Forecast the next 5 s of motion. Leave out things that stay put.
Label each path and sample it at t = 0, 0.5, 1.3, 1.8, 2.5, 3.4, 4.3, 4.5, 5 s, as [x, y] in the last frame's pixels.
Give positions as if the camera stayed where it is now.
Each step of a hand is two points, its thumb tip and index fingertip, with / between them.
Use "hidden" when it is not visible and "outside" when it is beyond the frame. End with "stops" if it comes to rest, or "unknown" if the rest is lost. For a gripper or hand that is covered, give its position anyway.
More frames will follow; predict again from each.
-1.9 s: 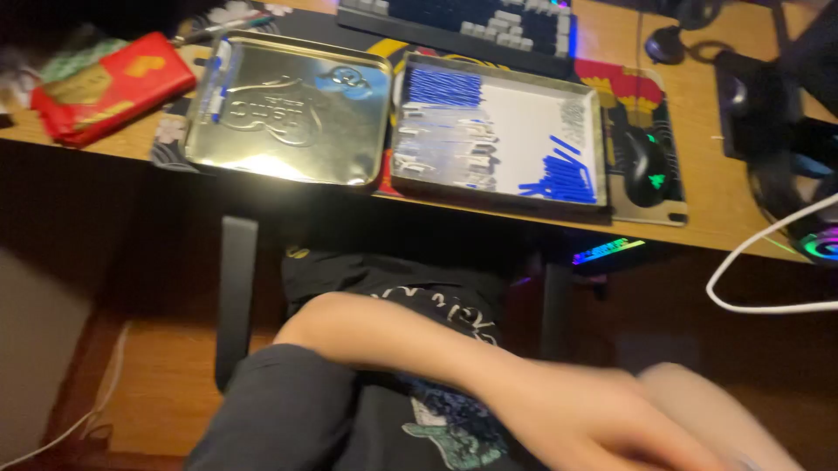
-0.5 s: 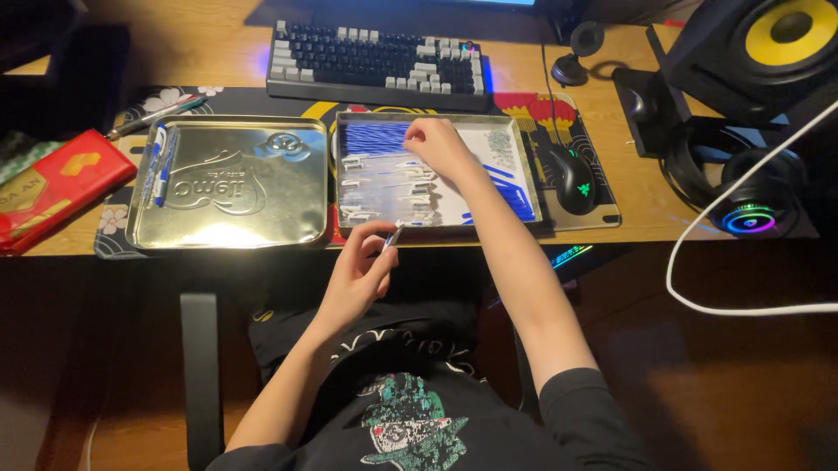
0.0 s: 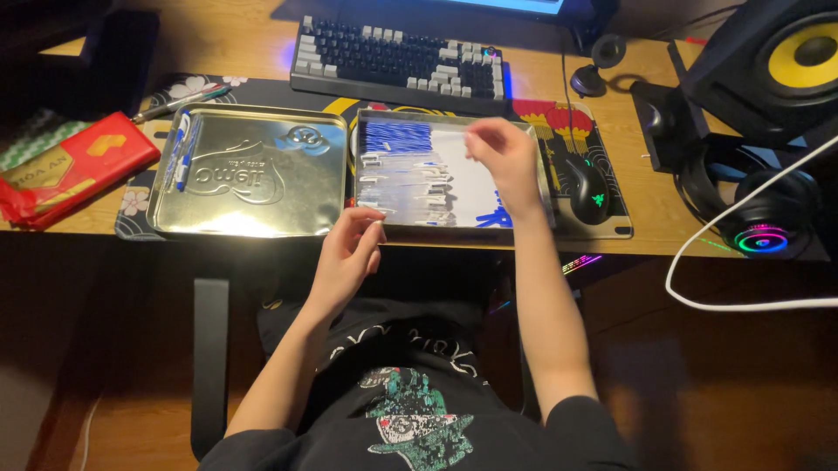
clear pen barrel with white clip: [376, 225] [382, 256] [384, 253] [384, 238] hidden [392, 259] [400, 257] [402, 253] [408, 263]
short blue pen plunger: hidden hidden hidden hidden [462, 215] [431, 246] [420, 251] [428, 244] [443, 267]
left hand: [378, 226]/[384, 217] [407, 256]/[411, 243] [407, 252]/[410, 241] [396, 241]/[401, 218] [419, 256]/[424, 242] [417, 256]/[419, 246] [421, 262]/[422, 246] [410, 259]/[415, 242] [422, 265]/[426, 258]
right hand: [465, 137]/[467, 129] [479, 222]/[480, 215] [467, 230]/[467, 223] [509, 163]/[509, 171] [474, 197]/[476, 184] [443, 239]/[445, 231] [424, 252]/[424, 242] [433, 245]/[434, 228] [432, 286]/[465, 200]

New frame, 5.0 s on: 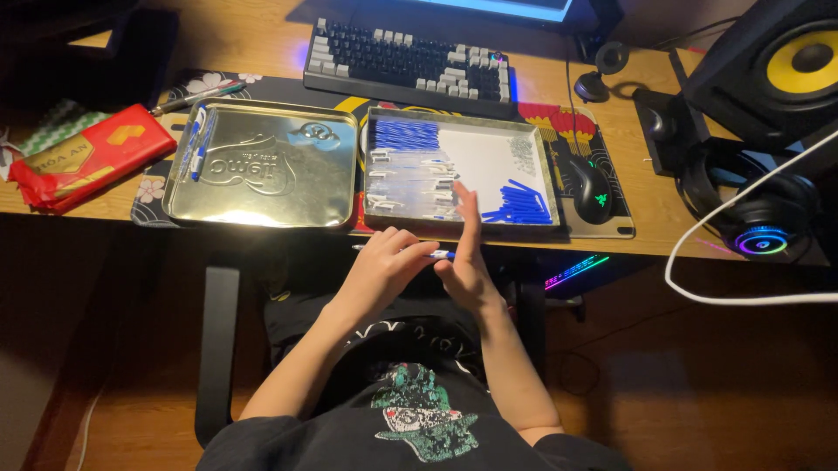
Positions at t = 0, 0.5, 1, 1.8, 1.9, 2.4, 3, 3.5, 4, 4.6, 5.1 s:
clear pen barrel with white clip: [416, 253] [430, 256] [426, 246] [441, 263] [441, 264] [437, 261] [356, 198] [181, 147] [210, 165] [211, 136] [203, 149]
left hand: [429, 256]/[433, 249] [435, 261]/[447, 247] [425, 249]/[433, 238] [437, 268]/[442, 260] [436, 268]/[442, 260] [440, 266]/[439, 258] [359, 208]/[361, 195] [185, 142]/[151, 133] [207, 176]/[200, 164] [226, 167]/[222, 169] [142, 144]/[141, 150]
right hand: [441, 273]/[474, 192] [469, 269]/[503, 188] [485, 255]/[510, 187] [432, 276]/[467, 198] [430, 277]/[468, 198] [495, 269]/[503, 191] [480, 254]/[497, 186] [474, 243]/[495, 186] [469, 237]/[497, 185] stops

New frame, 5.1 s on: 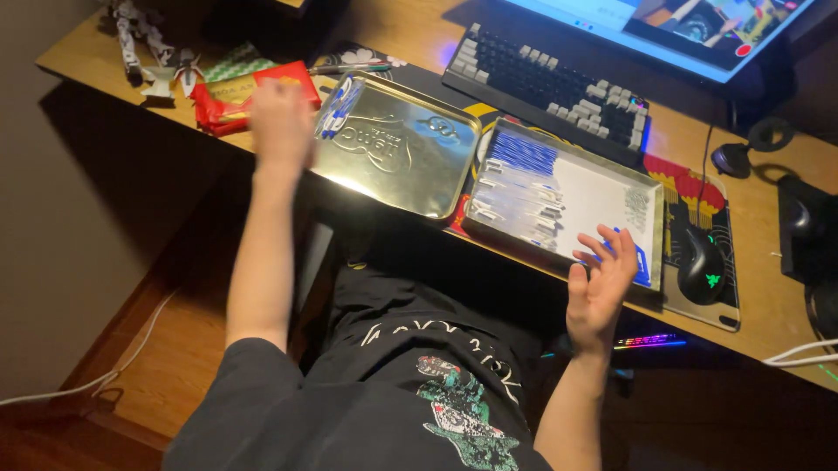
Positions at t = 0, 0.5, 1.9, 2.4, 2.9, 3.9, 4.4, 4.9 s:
red and gold snack package: [244, 101] [254, 99] [253, 83] [268, 84] [292, 87] stops
left hand: [298, 95]/[294, 100] [209, 127]/[209, 109] [210, 84]/[207, 87] unknown
right hand: [579, 267]/[623, 232] [557, 264]/[597, 227] [564, 263]/[593, 228] [564, 264]/[599, 229] [560, 260]/[577, 229] [517, 265]/[525, 247] [517, 266]/[521, 251] [511, 267]/[526, 250]

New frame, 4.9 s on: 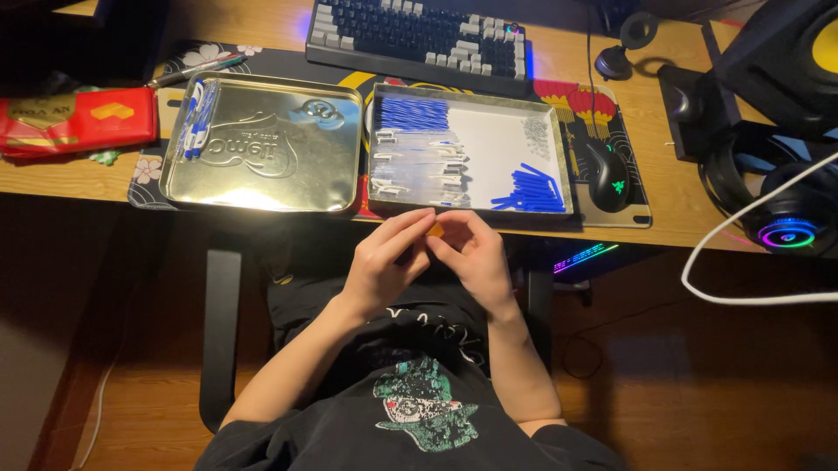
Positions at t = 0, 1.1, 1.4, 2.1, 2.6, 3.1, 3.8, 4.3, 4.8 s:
small yellow candy cube: [435, 230] [436, 229] [433, 230] [411, 226] [412, 223] [420, 218] [423, 215] [435, 218] [430, 331]
gold foil candy wrapper: [435, 230] [435, 228] [430, 229] [413, 227] [413, 229] [413, 223] [416, 215] [423, 224] [391, 220]
left hand: [421, 240]/[436, 217] [429, 236]/[429, 227] [422, 232]/[419, 229] [400, 223]/[403, 201] [404, 221]/[411, 191] [407, 215]/[408, 193] [420, 230]/[411, 200] [430, 238]/[423, 207] [388, 235]/[393, 210]
right hand: [425, 240]/[435, 218] [430, 243]/[440, 215] [428, 246]/[444, 221] [413, 239]/[409, 221] [411, 238]/[411, 220] [430, 223]/[428, 216] [426, 225]/[440, 204] [431, 226]/[447, 211] [432, 345]/[428, 310]

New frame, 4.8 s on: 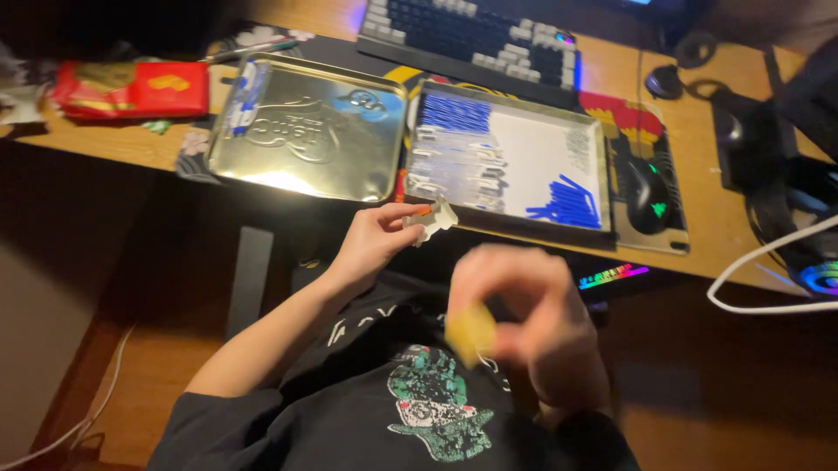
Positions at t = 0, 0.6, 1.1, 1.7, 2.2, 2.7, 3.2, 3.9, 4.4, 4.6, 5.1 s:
gold foil candy wrapper: [432, 218] [327, 192] [162, 95] [90, 72] [92, 77] [95, 84] stops
clear pen barrel with white clip: hidden hidden hidden hidden hidden hidden hidden [478, 104] [458, 135] [445, 142] [446, 150]
left hand: [422, 232]/[428, 208] [325, 205]/[334, 177] [160, 100]/[154, 107] [74, 64]/[94, 81] [259, 85]/[228, 49] [447, 138]/[446, 133] [450, 140]/[445, 134] [463, 120]/[475, 105] [445, 143]/[451, 135] [446, 150]/[454, 134] [446, 143]/[454, 140]
right hand: [473, 348]/[469, 313] outside/[480, 468] [542, 463]/[481, 464] [585, 451]/[452, 404] [434, 301]/[429, 277] [496, 255]/[481, 241] [535, 215]/[521, 204] [593, 169]/[593, 165] [577, 163]/[576, 165] [583, 164]/[583, 168] [576, 167]/[583, 172]

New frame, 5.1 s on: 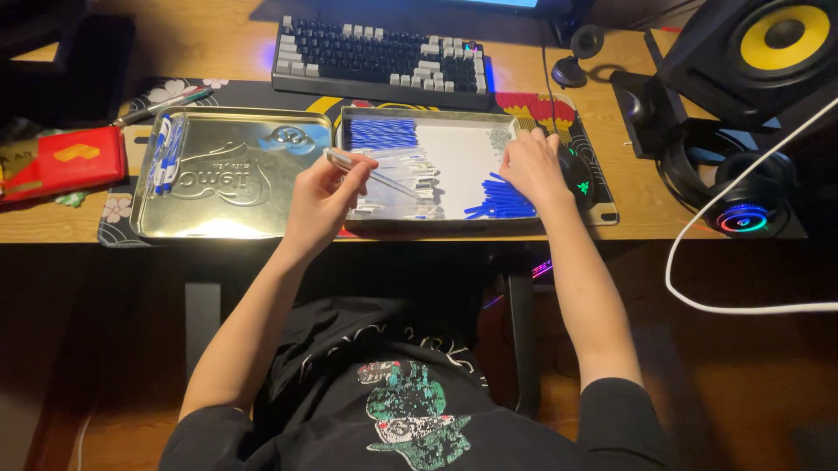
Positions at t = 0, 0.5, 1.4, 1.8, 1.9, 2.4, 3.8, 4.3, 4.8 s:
clear pen barrel with white clip: [367, 174] [398, 196] [403, 232] [399, 228] [398, 229] [398, 229] [384, 224] [376, 220] [369, 217]
thin blue ink refill: hidden hidden hidden hidden hidden hidden hidden [408, 116] [424, 132]
left hand: [364, 167]/[372, 163] [402, 206]/[411, 210] [402, 242]/[408, 224] [398, 239]/[402, 221] [398, 239]/[401, 221] [398, 240]/[402, 222] [387, 234]/[393, 215] [378, 231]/[381, 212] [373, 228]/[376, 211]
right hand: [502, 165]/[510, 168] [461, 176]/[464, 170] [419, 221]/[415, 212] [421, 220]/[416, 211] [420, 219]/[416, 212] [413, 223]/[408, 218] [415, 139]/[415, 133] [442, 114]/[443, 109] [450, 130]/[452, 123]

